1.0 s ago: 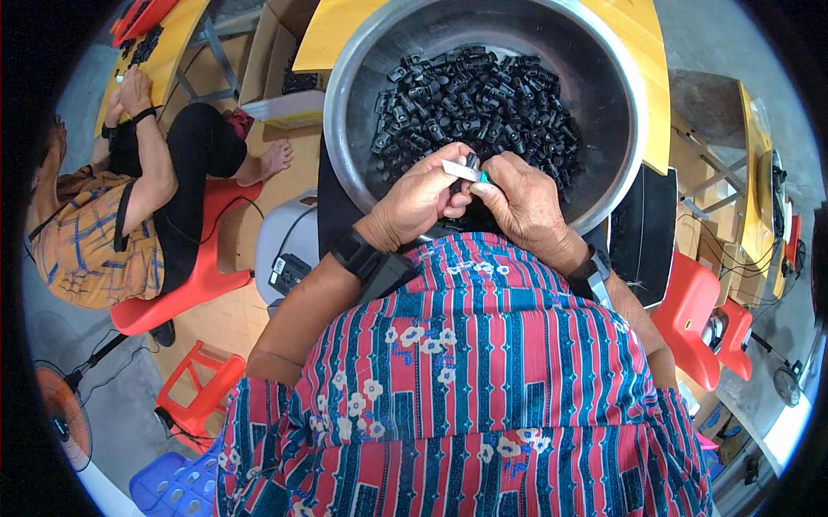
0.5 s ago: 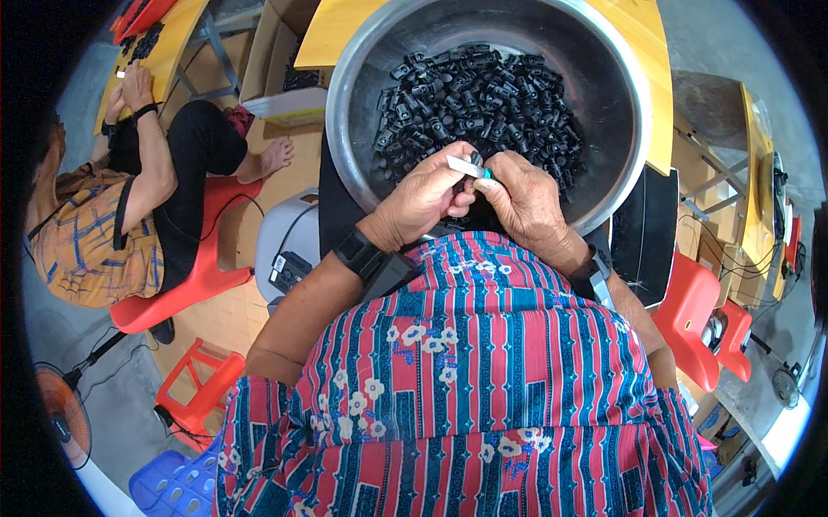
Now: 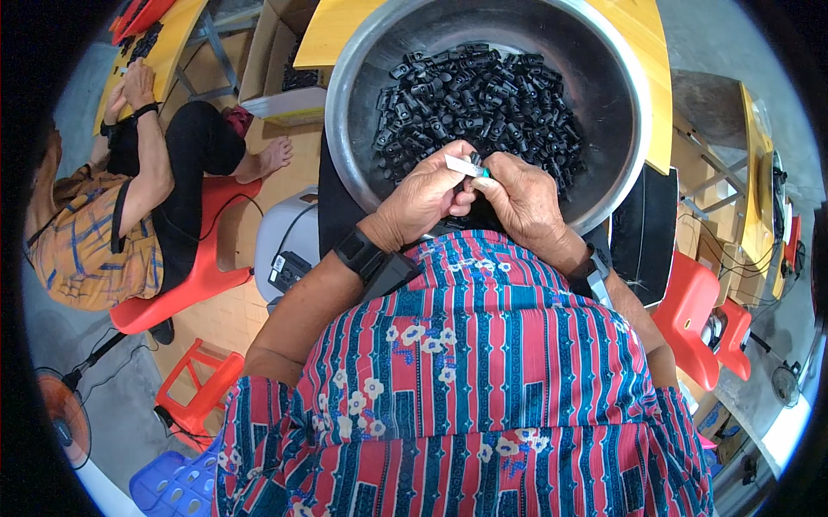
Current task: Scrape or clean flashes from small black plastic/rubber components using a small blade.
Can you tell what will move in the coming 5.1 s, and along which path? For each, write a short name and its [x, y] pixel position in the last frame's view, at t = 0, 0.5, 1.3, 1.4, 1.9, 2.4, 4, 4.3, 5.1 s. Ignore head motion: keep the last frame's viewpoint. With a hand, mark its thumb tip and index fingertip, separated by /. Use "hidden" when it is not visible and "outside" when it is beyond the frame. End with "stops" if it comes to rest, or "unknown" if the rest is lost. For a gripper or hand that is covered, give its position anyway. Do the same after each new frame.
small blade with green handle: [480, 172] [498, 145] [501, 149] [501, 150] [482, 157] [480, 166] [508, 143] [510, 152] [515, 163]
small black plastic component: [475, 160] [474, 160] [478, 156] [477, 157] [469, 147] [474, 154] [470, 158] [471, 157] [497, 166]
left hand: [466, 163]/[478, 159] [472, 156]/[482, 163] [470, 153]/[487, 151] [470, 152]/[486, 151] [461, 145]/[471, 150] [465, 151]/[475, 157] [465, 152]/[478, 160] [465, 152]/[480, 157] [487, 158]/[496, 171]
right hand: [476, 182]/[492, 179] [496, 155]/[496, 160] [477, 173]/[481, 141] [476, 174]/[480, 141] [480, 168]/[493, 165] [477, 178]/[493, 169] [501, 154]/[508, 155] [490, 166]/[493, 140] [487, 178]/[493, 148]

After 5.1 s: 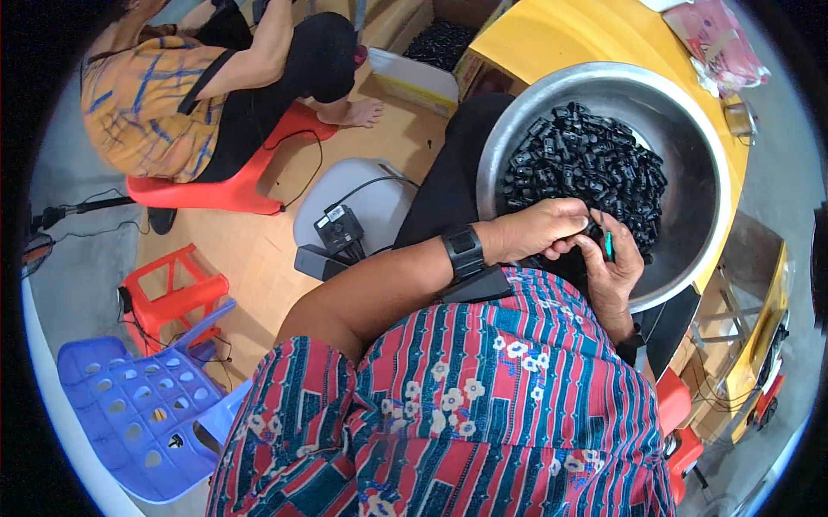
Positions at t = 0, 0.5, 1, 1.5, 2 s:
small blade with green handle: [607, 235] [604, 229] [607, 221] [601, 230] [579, 228]
small black plastic component: [591, 230] [578, 226] [576, 223] [574, 224] [575, 217]
left hand: [587, 220]/[587, 233] [572, 221]/[585, 227] [579, 215]/[588, 227] [574, 214]/[584, 223] [572, 212]/[568, 220]
right hand: [579, 236]/[596, 215] [571, 236]/[581, 219] [584, 228]/[580, 217] [587, 230]/[588, 216] [574, 237]/[582, 238]

